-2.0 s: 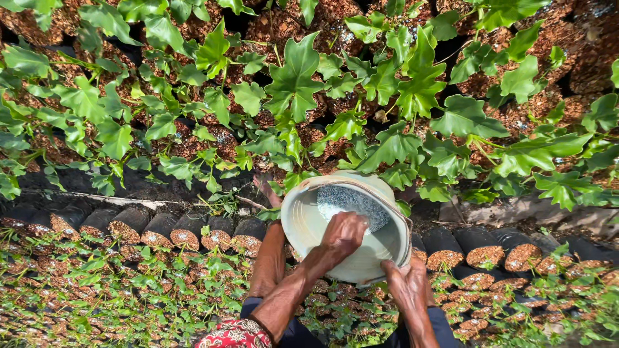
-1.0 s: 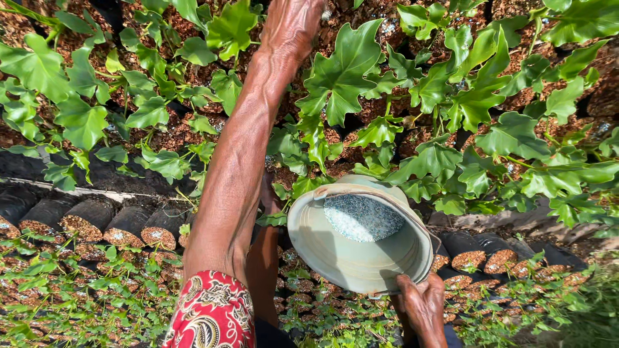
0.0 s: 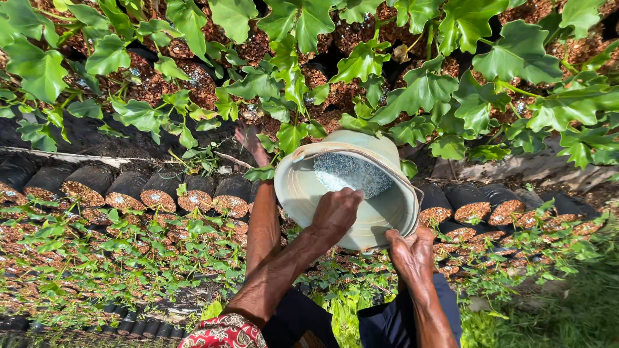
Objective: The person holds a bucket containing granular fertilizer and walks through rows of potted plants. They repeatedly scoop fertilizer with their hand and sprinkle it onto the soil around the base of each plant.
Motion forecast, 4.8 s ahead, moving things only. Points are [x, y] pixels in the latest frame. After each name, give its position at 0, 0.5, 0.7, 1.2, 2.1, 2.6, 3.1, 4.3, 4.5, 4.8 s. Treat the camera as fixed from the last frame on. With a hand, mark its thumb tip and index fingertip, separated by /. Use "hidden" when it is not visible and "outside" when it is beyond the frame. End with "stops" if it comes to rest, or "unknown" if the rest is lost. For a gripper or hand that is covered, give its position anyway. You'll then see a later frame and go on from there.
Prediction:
pale green plastic bucket of fertilizer granules: [346, 193] [349, 194] [346, 194] [342, 190] [337, 188] [337, 186] [330, 189] [343, 188] [333, 183] [317, 182]
left hand: [359, 206]/[361, 205] [227, 50]/[240, 63] [199, 9]/outside [333, 195]/[338, 191] [172, 86]/[176, 77] outside [329, 190]/[334, 194] outside outside [179, 83]/[181, 80]
right hand: [392, 240]/[399, 248] [392, 239]/[395, 246] [390, 238]/[392, 241] [386, 233]/[389, 231] [380, 230]/[381, 216] [378, 231]/[380, 233] [377, 232]/[386, 198] [381, 232]/[386, 218] [368, 232]/[377, 220] [356, 229]/[357, 219]

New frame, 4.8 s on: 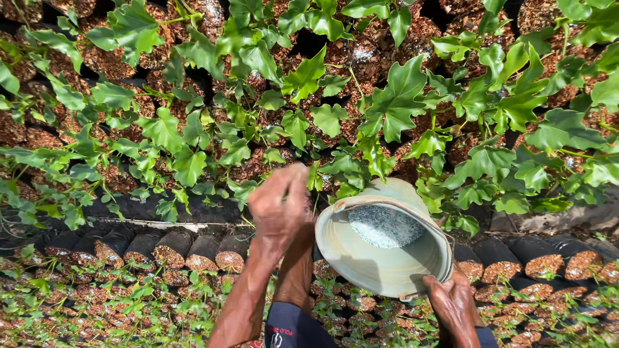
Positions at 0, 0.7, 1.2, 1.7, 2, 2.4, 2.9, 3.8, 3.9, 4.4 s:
left hand: [306, 176]/[305, 174] [394, 238]/[394, 249] [268, 46]/[279, 64] [280, 125]/[274, 120] [376, 240]/[381, 243] [387, 236]/[387, 248] outside [375, 237]/[378, 242] [382, 242]/[386, 244] [164, 13]/[177, 16]
right hand: [428, 283]/[427, 273] [427, 286]/[428, 257] [431, 282]/[443, 244] [428, 284]/[430, 254] [427, 284]/[426, 260] [426, 276]/[424, 255] [420, 272]/[425, 237] [420, 278]/[421, 257] [422, 278]/[422, 258] [417, 273]/[427, 240]

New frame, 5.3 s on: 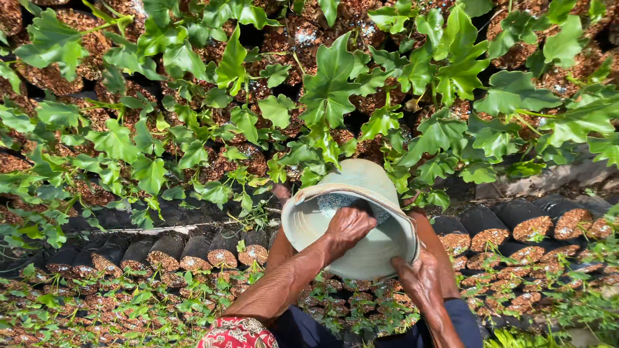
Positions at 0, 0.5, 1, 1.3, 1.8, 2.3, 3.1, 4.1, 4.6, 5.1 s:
pale green plastic bucket of fertilizer granules: [351, 219] [366, 220] [347, 216] [358, 218] [367, 221] [367, 219] [362, 221] [369, 213] [367, 223] [411, 280]
left hand: [359, 227]/[364, 231] [276, 132]/[279, 132] unknown
right hand: [398, 264]/[402, 234] [413, 264]/[410, 240] [391, 256]/[407, 217] [397, 259]/[396, 239] [411, 268]/[409, 244] [411, 265]/[418, 232] [408, 263]/[407, 243] [414, 248]/[423, 216] [415, 263]/[415, 256] outside/[473, 322]

